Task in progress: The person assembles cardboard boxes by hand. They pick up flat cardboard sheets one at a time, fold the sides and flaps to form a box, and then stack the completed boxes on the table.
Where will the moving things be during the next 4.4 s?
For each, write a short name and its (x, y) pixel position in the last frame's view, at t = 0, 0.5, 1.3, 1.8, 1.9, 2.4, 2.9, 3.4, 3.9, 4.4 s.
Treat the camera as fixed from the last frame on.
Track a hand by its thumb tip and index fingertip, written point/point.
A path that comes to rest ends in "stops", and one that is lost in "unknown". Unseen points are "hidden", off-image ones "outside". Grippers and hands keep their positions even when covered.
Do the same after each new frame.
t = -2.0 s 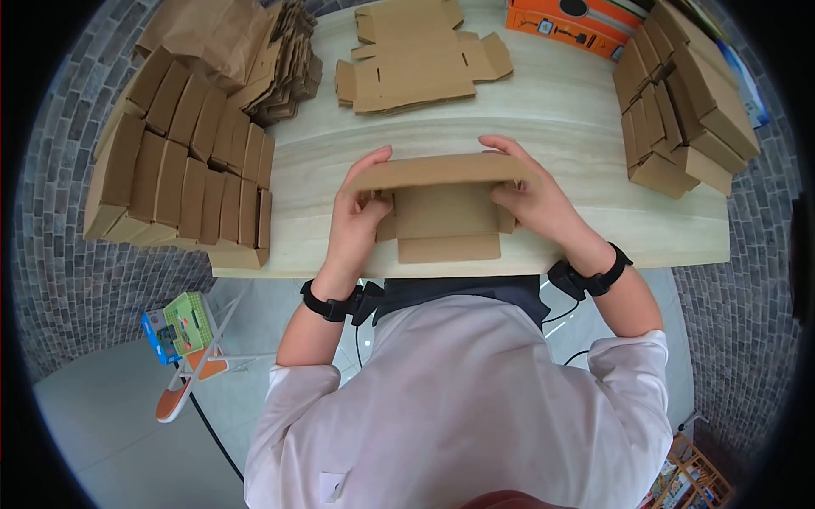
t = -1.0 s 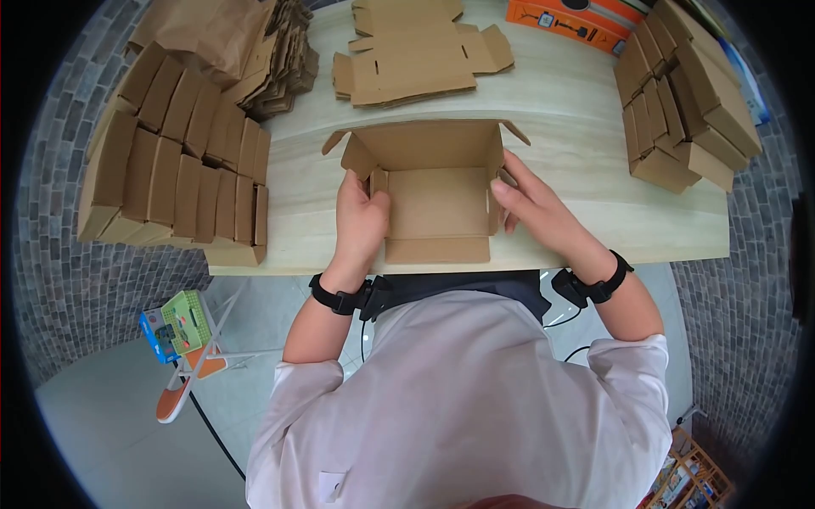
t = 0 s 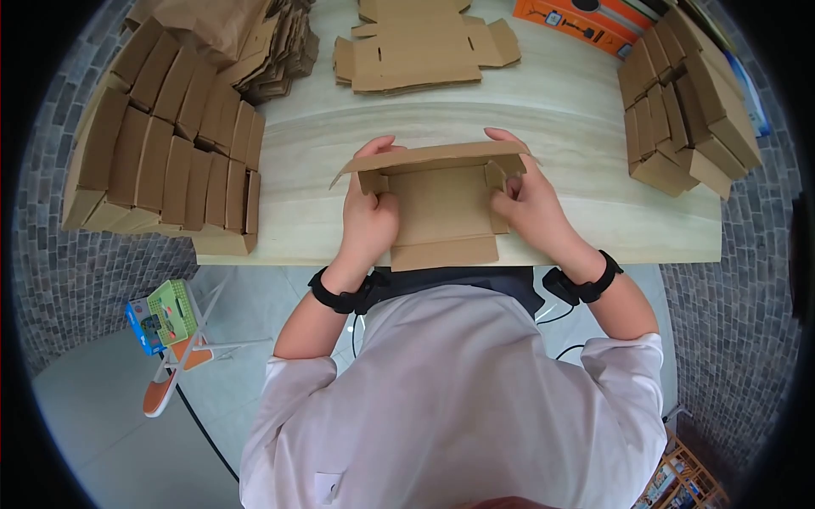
brown cardboard mailer box: (441, 201) (433, 208) (424, 201) (443, 206) (448, 201) (450, 211) (471, 219) (463, 220) (463, 236) (459, 217)
left hand: (385, 194)/(392, 144) (397, 191)/(401, 160) (378, 179)/(391, 155) (396, 180)/(424, 166) (409, 179)/(431, 164) (427, 199)/(440, 172) (438, 223)/(456, 195) (431, 219)/(444, 201) (411, 220)/(418, 227) (384, 152)/(414, 178)
right hand: (495, 199)/(489, 144) (490, 208)/(473, 152) (484, 216)/(464, 169) (488, 202)/(475, 151) (492, 196)/(480, 147) (494, 203)/(479, 159) (503, 204)/(496, 157) (528, 217)/(507, 168) (525, 269)/(489, 209) (511, 243)/(492, 194)

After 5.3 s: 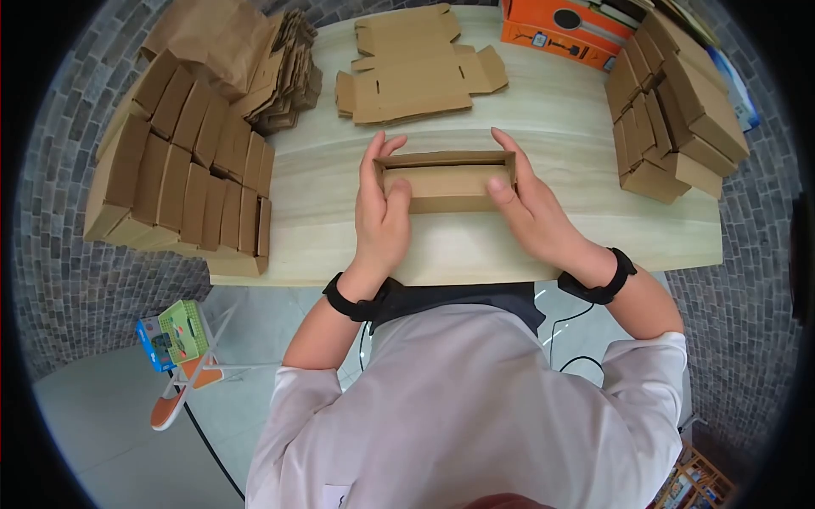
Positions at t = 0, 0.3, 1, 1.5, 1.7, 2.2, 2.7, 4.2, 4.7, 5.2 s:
brown cardboard mailer box: (447, 182) (439, 185) (441, 189) (437, 198) (444, 189) (546, 141) (736, 66) (703, 53) stops
left hand: (396, 182)/(386, 135) (391, 187)/(391, 146) (383, 180)/(405, 166) (366, 201)/(382, 190) (380, 206)/(385, 183) (470, 198)/(446, 110) (716, 43)/(711, 30) (349, 102)/(337, 83) (351, 103)/(335, 84) (344, 101)/(331, 92)
right hand: (496, 179)/(499, 136) (501, 166)/(480, 144) (498, 169)/(476, 165) (507, 190)/(492, 176) (504, 199)/(493, 177) (592, 216)/(611, 137) unknown

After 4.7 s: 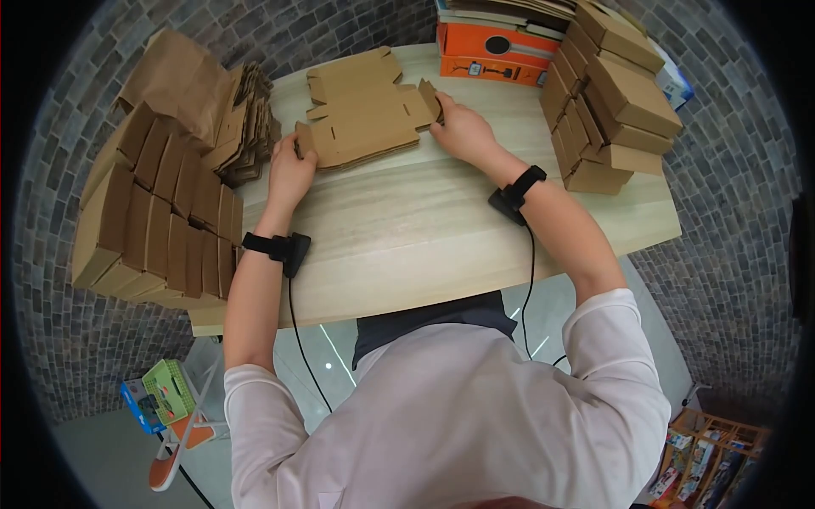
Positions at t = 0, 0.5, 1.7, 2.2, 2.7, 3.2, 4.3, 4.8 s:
brown cardboard mailer box: (360, 108) (359, 110) (394, 217) (403, 216) (402, 218) (403, 228) (402, 223) (400, 230)
left hand: (309, 151)/(294, 134) (303, 150)/(290, 142) (344, 269)/(345, 277) (355, 251)/(335, 241) (333, 295)/(321, 246) (382, 336)/(362, 287) (361, 302)/(337, 288) (383, 315)/(360, 291)
right hand: (436, 122)/(439, 94) (434, 114)/(440, 110) (486, 256)/(489, 257) (475, 228)/(486, 230) (496, 240)/(485, 203) (498, 244)/(482, 225) (493, 256)/(479, 235) (494, 260)/(483, 229)

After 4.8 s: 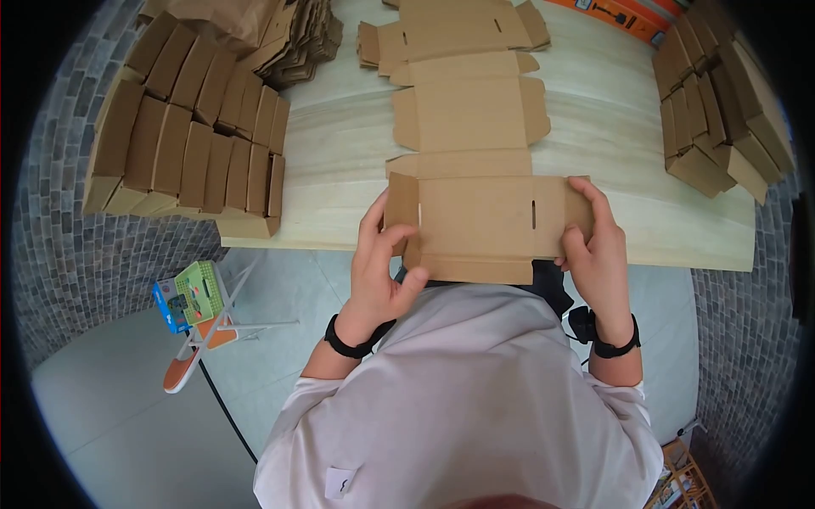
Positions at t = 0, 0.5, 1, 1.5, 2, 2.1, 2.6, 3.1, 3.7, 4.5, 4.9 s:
brown cardboard mailer box: (474, 164) (469, 162) (469, 164) (469, 157) (470, 148) (469, 144) (471, 153) (479, 159) (478, 168) stops
left hand: (431, 263)/(410, 227) (431, 257)/(394, 219) (422, 262)/(407, 241) (425, 254)/(407, 224) (428, 248)/(404, 213) (425, 247)/(398, 210) (424, 245)/(401, 204) (437, 248)/(431, 210) (398, 222)/(391, 193) (448, 277)/(421, 206) (444, 265)/(387, 189)
right hand: (577, 228)/(572, 186) (570, 231)/(567, 186) (560, 148)/(569, 113) (522, 146)/(519, 138) (510, 144)/(512, 142) (510, 144)/(511, 138) (513, 151)/(513, 134) (521, 156)/(521, 141) (515, 167)/(518, 156) (517, 171)/(518, 156) (522, 177)/(523, 154)

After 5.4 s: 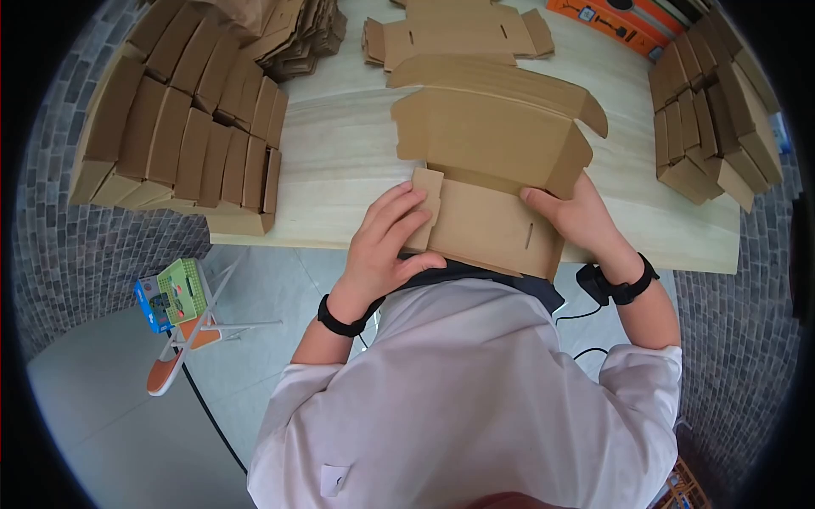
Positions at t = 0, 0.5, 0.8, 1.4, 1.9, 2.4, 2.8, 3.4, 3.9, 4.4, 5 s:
brown cardboard mailer box: (484, 176) (491, 176) (493, 179) (483, 183) (484, 185) (486, 211) (491, 209) (500, 240) (498, 246) (505, 233) (492, 208)
left hand: (448, 265)/(423, 210) (450, 265)/(437, 245) (460, 261)/(442, 252) (459, 270)/(444, 261) (456, 253)/(450, 245) (422, 213)/(421, 155) (446, 199)/(442, 150) (457, 265)/(460, 198) (434, 261)/(466, 229) (468, 256)/(464, 203) (427, 207)/(405, 146)
right hand: (528, 190)/(525, 162) (536, 194)/(529, 167) (578, 199)/(573, 172) (539, 230)/(547, 198) (541, 223)/(549, 181) (539, 220)/(544, 173) (542, 214)/(546, 161) (529, 222)/(536, 183) (547, 273)/(533, 219) (548, 255)/(561, 199) (552, 233)/(564, 166)

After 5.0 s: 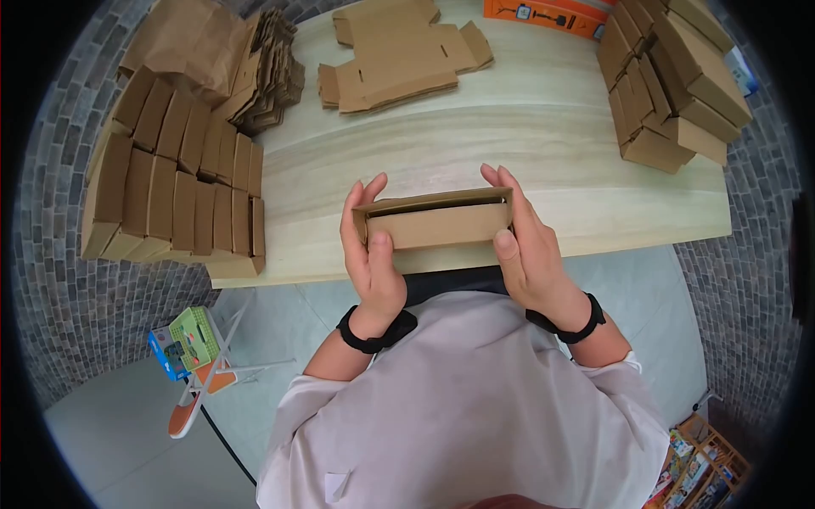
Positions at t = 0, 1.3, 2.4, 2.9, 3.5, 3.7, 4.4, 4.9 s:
brown cardboard mailer box: (436, 221) (434, 216) (430, 211) (433, 208) (433, 213) (432, 212) (433, 194) (456, 180)
left hand: (378, 231)/(354, 181) (367, 250)/(369, 198) (359, 241)/(364, 208) (363, 237)/(377, 215) (376, 237)/(372, 198) (374, 230)/(381, 197) (383, 215)/(377, 177) (407, 246)/(389, 196)
right hand: (494, 234)/(501, 168) (517, 210)/(487, 183) (509, 207)/(486, 185) (503, 213)/(490, 184) (498, 212)/(494, 178) (498, 208)/(485, 182) (486, 218)/(485, 180) (512, 233)/(527, 181)

